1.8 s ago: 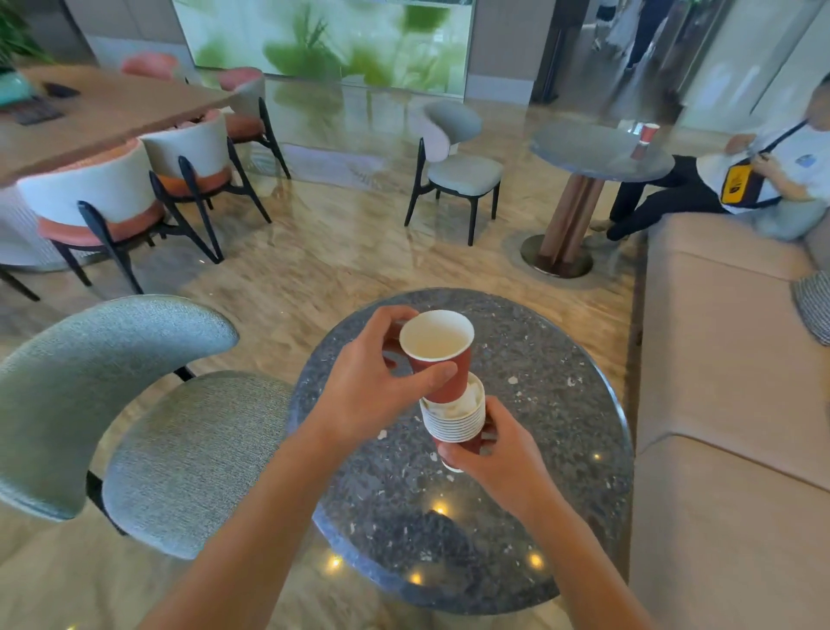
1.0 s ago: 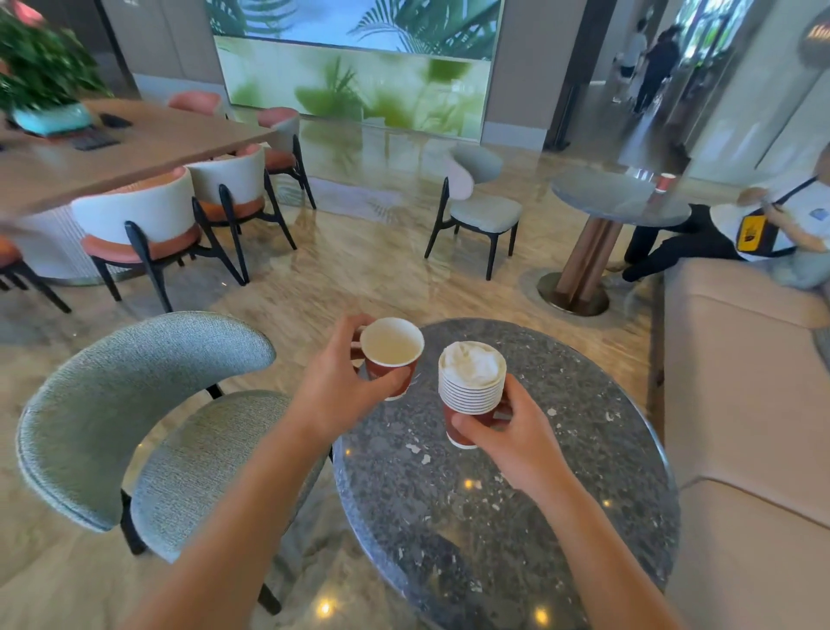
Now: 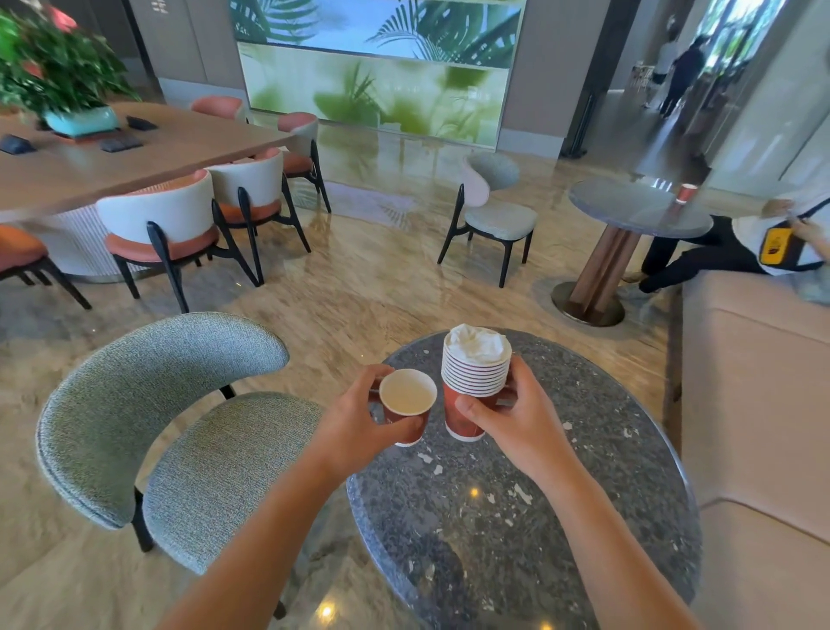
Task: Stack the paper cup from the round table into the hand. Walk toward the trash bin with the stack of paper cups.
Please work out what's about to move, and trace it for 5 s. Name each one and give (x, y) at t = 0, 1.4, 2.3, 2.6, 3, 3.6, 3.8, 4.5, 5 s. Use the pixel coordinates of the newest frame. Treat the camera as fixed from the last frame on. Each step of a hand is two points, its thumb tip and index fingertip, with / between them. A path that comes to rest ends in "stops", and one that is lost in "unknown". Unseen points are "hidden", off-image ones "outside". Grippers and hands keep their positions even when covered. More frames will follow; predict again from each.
stack of red paper cups with tissue: (473, 381) (416, 366) (303, 378) (100, 459) outside hidden hidden hidden hidden
left hand: (421, 424)/(397, 376) (429, 394)/(399, 351) (188, 476)/(162, 458) outside outside unknown
right hand: (453, 400)/(480, 359) (434, 413)/(450, 363) (307, 447)/(308, 392) (115, 547)/(115, 475) outside unknown

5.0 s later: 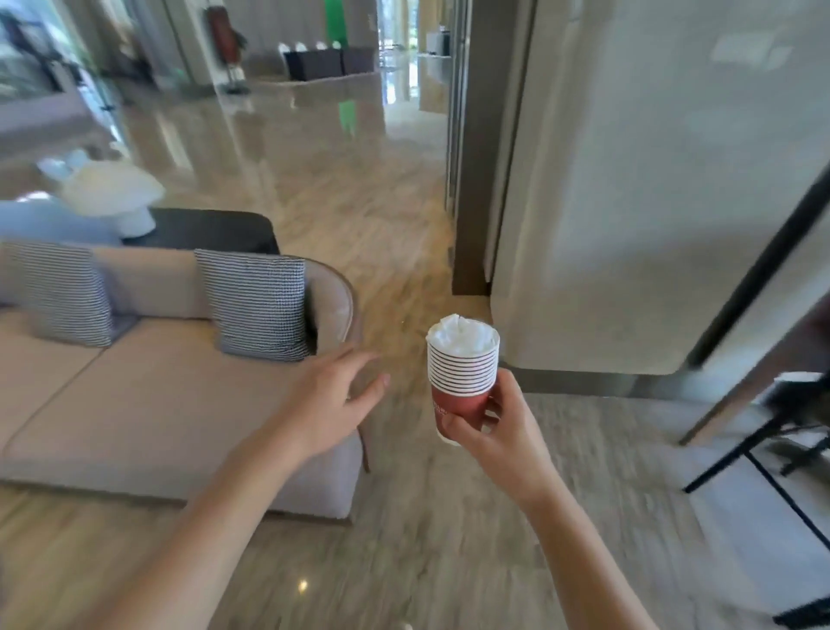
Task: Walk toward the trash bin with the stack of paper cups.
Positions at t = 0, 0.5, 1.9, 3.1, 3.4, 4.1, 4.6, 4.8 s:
stack of red paper cups with tissue: (462, 375) (336, 272) (393, 151) (376, 109) (383, 102) (368, 85) (346, 77) (345, 77)
left hand: (391, 376)/(383, 356) (287, 282)/(283, 278) (370, 147)/(366, 150) (361, 108)/(359, 112) (367, 100)/(366, 102) (355, 85)/(352, 88) (333, 76)/(331, 79) (333, 77)/(332, 79)
right hand: (445, 420)/(468, 381) (328, 305)/(339, 277) (388, 163)/(396, 151) (373, 119)/(377, 109) (379, 111)/(383, 101) (367, 89)/(369, 89) (344, 80)/(347, 80) (343, 81)/(345, 80)

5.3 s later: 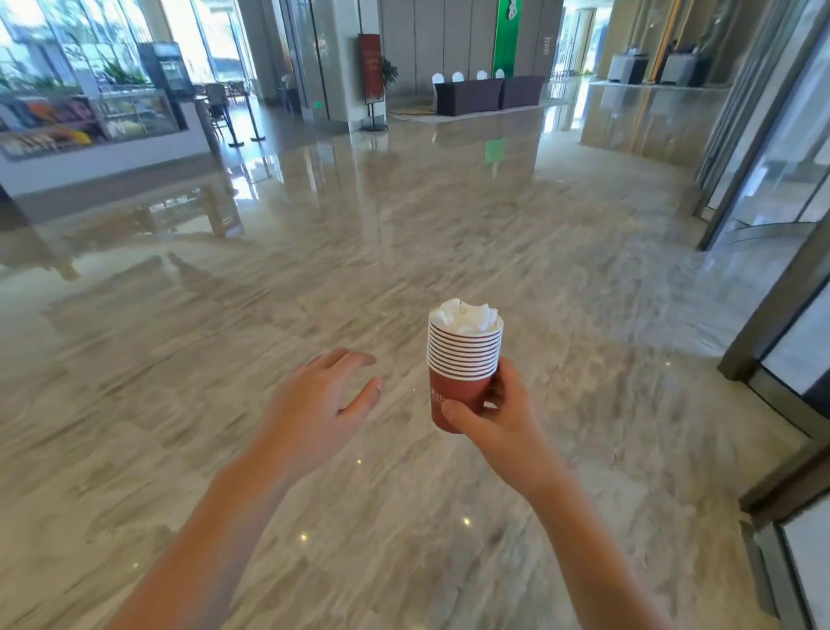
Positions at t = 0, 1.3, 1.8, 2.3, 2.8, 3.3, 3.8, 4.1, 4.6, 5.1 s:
stack of red paper cups with tissue: (463, 365) (459, 154) (456, 143) (477, 131) (488, 118) (507, 108) (525, 106) (530, 97) (543, 91) (573, 90)
left hand: (381, 379)/(377, 363) (433, 154)/(431, 156) (433, 141)/(433, 143) (458, 128)/(458, 130) (472, 118)/(472, 121) (491, 104)/(492, 107) (511, 104)/(511, 107) (516, 97)/(516, 101) (532, 93)/(533, 97) (563, 91)/(563, 94)
right hand: (443, 407)/(463, 370) (452, 163)/(459, 160) (449, 152)/(456, 146) (471, 138)/(477, 134) (482, 123)/(488, 122) (500, 114)/(506, 110) (520, 111)/(525, 107) (525, 102)/(530, 98) (538, 94)/(544, 93) (568, 93)/(574, 91)

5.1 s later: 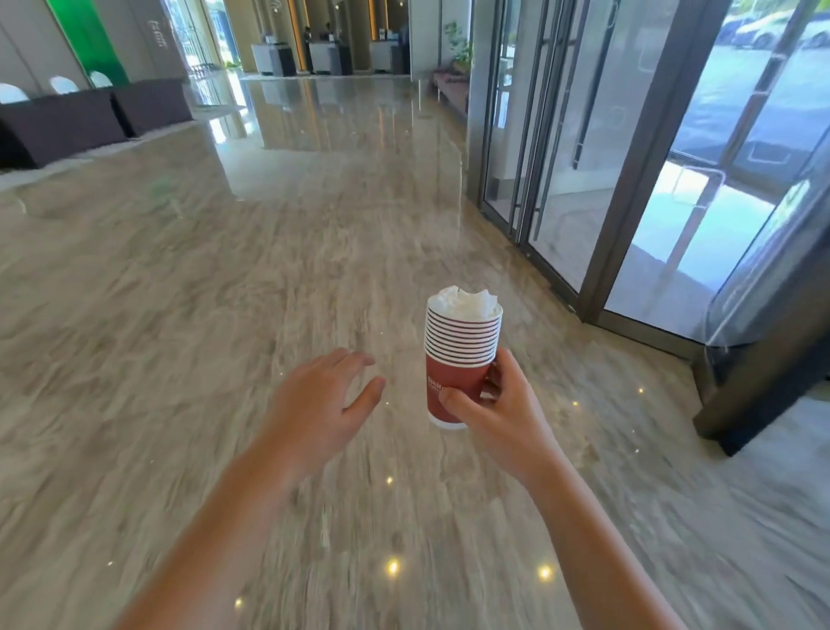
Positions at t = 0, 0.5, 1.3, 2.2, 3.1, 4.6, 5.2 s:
stack of red paper cups with tissue: (462, 356) (402, 229) (423, 144) (403, 109) (392, 90) (403, 73) (416, 69)
left hand: (383, 376)/(374, 364) (358, 243)/(355, 242) (394, 145)/(392, 152) (381, 107)/(381, 112) (377, 91)/(375, 94) (392, 72)/(391, 76) (405, 67)/(404, 70)
right hand: (441, 393)/(459, 354) (391, 249)/(403, 230) (414, 153)/(423, 144) (398, 118)/(404, 109) (390, 97)/(392, 88) (401, 77)/(403, 72) (413, 74)/(415, 69)

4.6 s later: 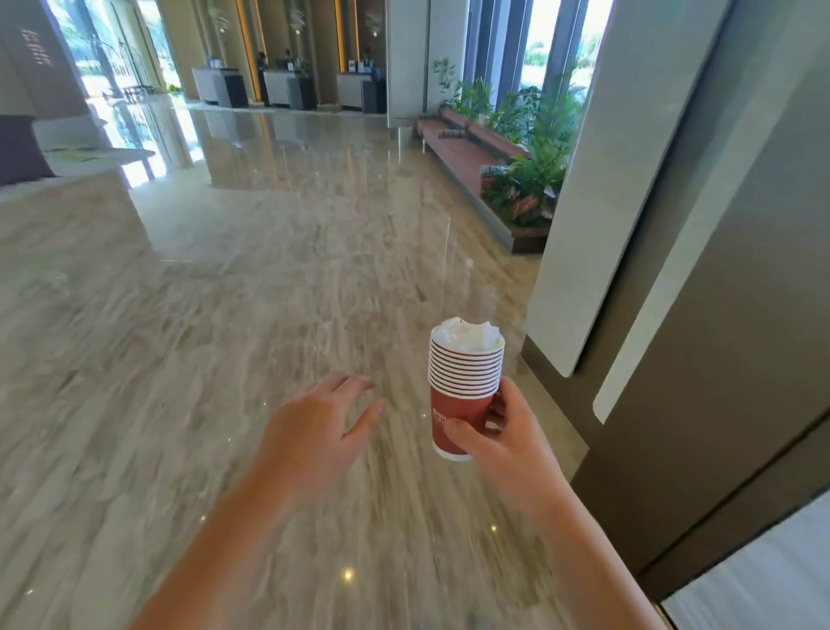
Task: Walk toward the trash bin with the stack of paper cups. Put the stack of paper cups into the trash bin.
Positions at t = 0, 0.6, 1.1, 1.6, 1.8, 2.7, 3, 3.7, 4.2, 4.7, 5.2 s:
stack of red paper cups with tissue: (464, 387) (472, 239) (449, 184) (474, 162) (482, 156) (519, 134) (543, 138) (589, 129) (620, 124) (661, 132) (678, 133)
left hand: (382, 402)/(375, 389) (428, 232)/(423, 236) (416, 181)/(413, 186) (446, 153)/(444, 157) (457, 150)/(454, 154) (500, 133)/(500, 137) (526, 133)/(526, 137) (575, 126)/(577, 129) (606, 120)/(608, 123) (646, 129)/(648, 130) (665, 131)/(668, 133)
right hand: (447, 425)/(465, 384) (460, 255)/(472, 236) (443, 196)/(450, 183) (466, 170)/(473, 162) (474, 163)/(481, 157) (511, 138)/(518, 135) (536, 143)/(542, 138) (581, 132)/(589, 131) (612, 128)/(620, 125) (652, 136)/(660, 132) (669, 137)/(679, 132)

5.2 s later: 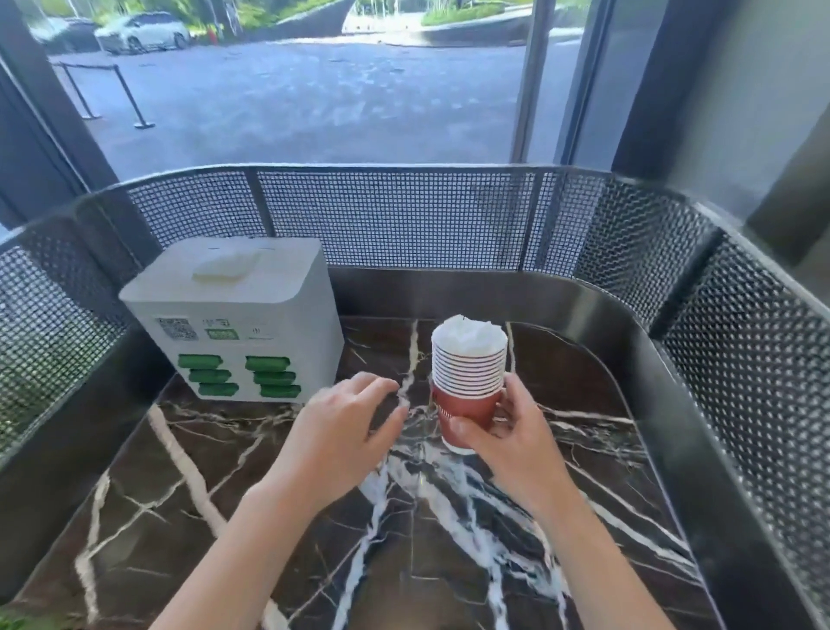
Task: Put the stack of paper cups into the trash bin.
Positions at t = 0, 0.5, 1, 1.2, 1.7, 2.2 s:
stack of red paper cups with tissue: (467, 382) (472, 419) (458, 444) (454, 460) (459, 477) (456, 488)
left hand: (406, 407)/(400, 379) (417, 440)/(413, 427) (409, 460)/(407, 444) (408, 471)/(406, 454) (400, 500)/(397, 482) (406, 507)/(403, 484)
right hand: (452, 424)/(470, 379) (451, 454)/(473, 416) (440, 486)/(461, 440) (438, 499)/(458, 456) (437, 516)/(461, 471) (450, 524)/(477, 479)

